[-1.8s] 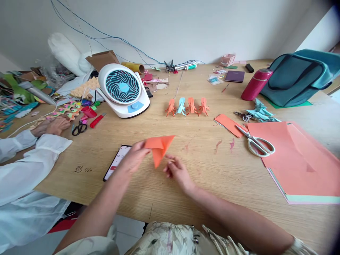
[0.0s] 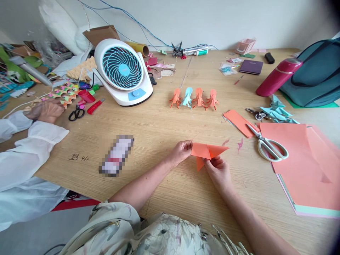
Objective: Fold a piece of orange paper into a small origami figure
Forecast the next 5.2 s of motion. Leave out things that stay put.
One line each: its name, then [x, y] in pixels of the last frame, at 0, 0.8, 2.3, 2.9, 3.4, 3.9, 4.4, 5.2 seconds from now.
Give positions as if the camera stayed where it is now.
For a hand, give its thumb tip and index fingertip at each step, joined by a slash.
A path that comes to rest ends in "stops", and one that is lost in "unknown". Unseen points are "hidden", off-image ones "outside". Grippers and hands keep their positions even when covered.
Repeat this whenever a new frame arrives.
folded orange paper: [206, 152] [206, 154] [207, 155] [206, 157] [206, 157] [205, 155] [201, 147] [192, 152]
left hand: [201, 149]/[198, 152] [198, 146]/[194, 151] [198, 149]/[195, 152] [196, 147]/[195, 150] [198, 148]/[194, 149] [201, 153]/[196, 153] [201, 154]/[196, 152] [199, 165]/[198, 157]
right hand: [203, 156]/[201, 154] [203, 157]/[201, 158] [201, 159]/[201, 161] [201, 160]/[200, 162] [200, 160]/[200, 161] [199, 159]/[198, 159] [201, 158]/[202, 164] [199, 168]/[202, 173]

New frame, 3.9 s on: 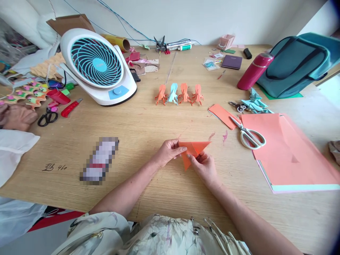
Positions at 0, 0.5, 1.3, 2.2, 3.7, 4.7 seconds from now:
folded orange paper: [192, 150] [188, 142] [180, 149] [183, 151] [185, 154] [184, 157]
left hand: [189, 148]/[184, 149] [188, 150]/[184, 148] [188, 160]/[186, 153] [190, 158]/[184, 150] [192, 156]/[187, 149] [188, 151]/[185, 143]
right hand: [187, 155]/[187, 155] [189, 154]/[191, 160] [188, 163]/[191, 168] [187, 160]/[191, 165] stops

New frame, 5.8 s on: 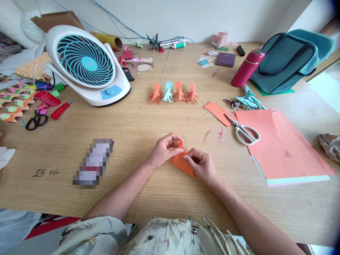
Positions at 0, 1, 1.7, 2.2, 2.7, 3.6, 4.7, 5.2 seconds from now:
folded orange paper: [181, 159] [181, 159] [187, 154] [186, 148] [183, 140] [189, 146] [193, 152] [194, 151]
left hand: [185, 150]/[182, 142] [182, 145]/[180, 141] [188, 156]/[184, 155] [185, 147]/[182, 142] [184, 147]/[180, 142] [188, 152]/[186, 144] [188, 152]/[184, 146] [186, 150]/[184, 146]
right hand: [185, 157]/[189, 163] [185, 156]/[189, 163] [190, 152]/[192, 158] [193, 148]/[191, 156] [186, 153]/[193, 162] [187, 152]/[188, 159] stops

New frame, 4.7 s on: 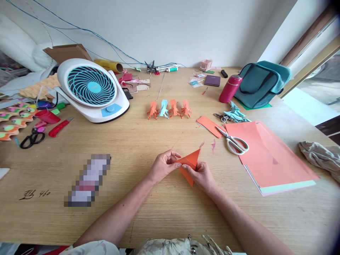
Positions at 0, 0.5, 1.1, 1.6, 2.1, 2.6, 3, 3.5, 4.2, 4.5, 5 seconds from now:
folded orange paper: [189, 164] [190, 163] [189, 164] [189, 164] [188, 165] [187, 166] [187, 166] [186, 167] [185, 167] stops

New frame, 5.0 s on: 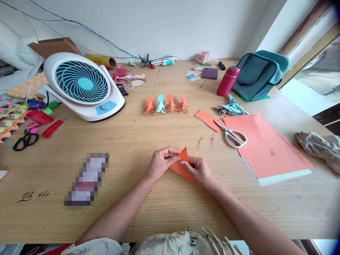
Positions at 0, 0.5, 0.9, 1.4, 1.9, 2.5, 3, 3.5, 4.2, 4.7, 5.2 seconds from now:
folded orange paper: [182, 164] [181, 165] [181, 165] [180, 167] [179, 168] [181, 166] [186, 167] [187, 171] [187, 173] stops
left hand: [182, 158]/[179, 155] [183, 159]/[178, 155] [182, 158]/[178, 154] [181, 158]/[178, 154] [180, 156]/[177, 153] [184, 161]/[181, 157] [184, 161]/[178, 164] [184, 165]/[175, 168] stops
right hand: [180, 162]/[187, 170] [180, 163]/[191, 171] [180, 164]/[192, 171] [180, 165]/[191, 171] [179, 166]/[191, 172] [180, 164]/[192, 171] [183, 160]/[190, 166] [184, 161]/[186, 163] [187, 157]/[192, 162] [186, 160]/[189, 164] [189, 158]/[195, 161]

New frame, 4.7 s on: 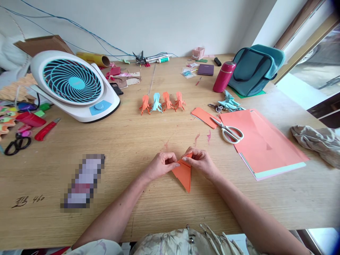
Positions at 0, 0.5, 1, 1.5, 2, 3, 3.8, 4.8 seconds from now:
folded orange paper: [184, 171] [184, 172] [184, 174] [183, 173] [181, 172] [179, 165] [187, 167] [179, 170]
left hand: [180, 164]/[173, 167] [180, 165]/[173, 167] [180, 167]/[173, 169] [180, 166]/[172, 168] [178, 165]/[170, 167] [177, 155]/[172, 160] [179, 158]/[175, 164] [177, 156]/[171, 161]
right hand: [183, 158]/[186, 161] [185, 156]/[192, 158] [196, 144]/[201, 152] [184, 156]/[189, 161] [187, 153]/[185, 152] [180, 163]/[184, 166] [183, 157]/[185, 159] [185, 158]/[185, 164]

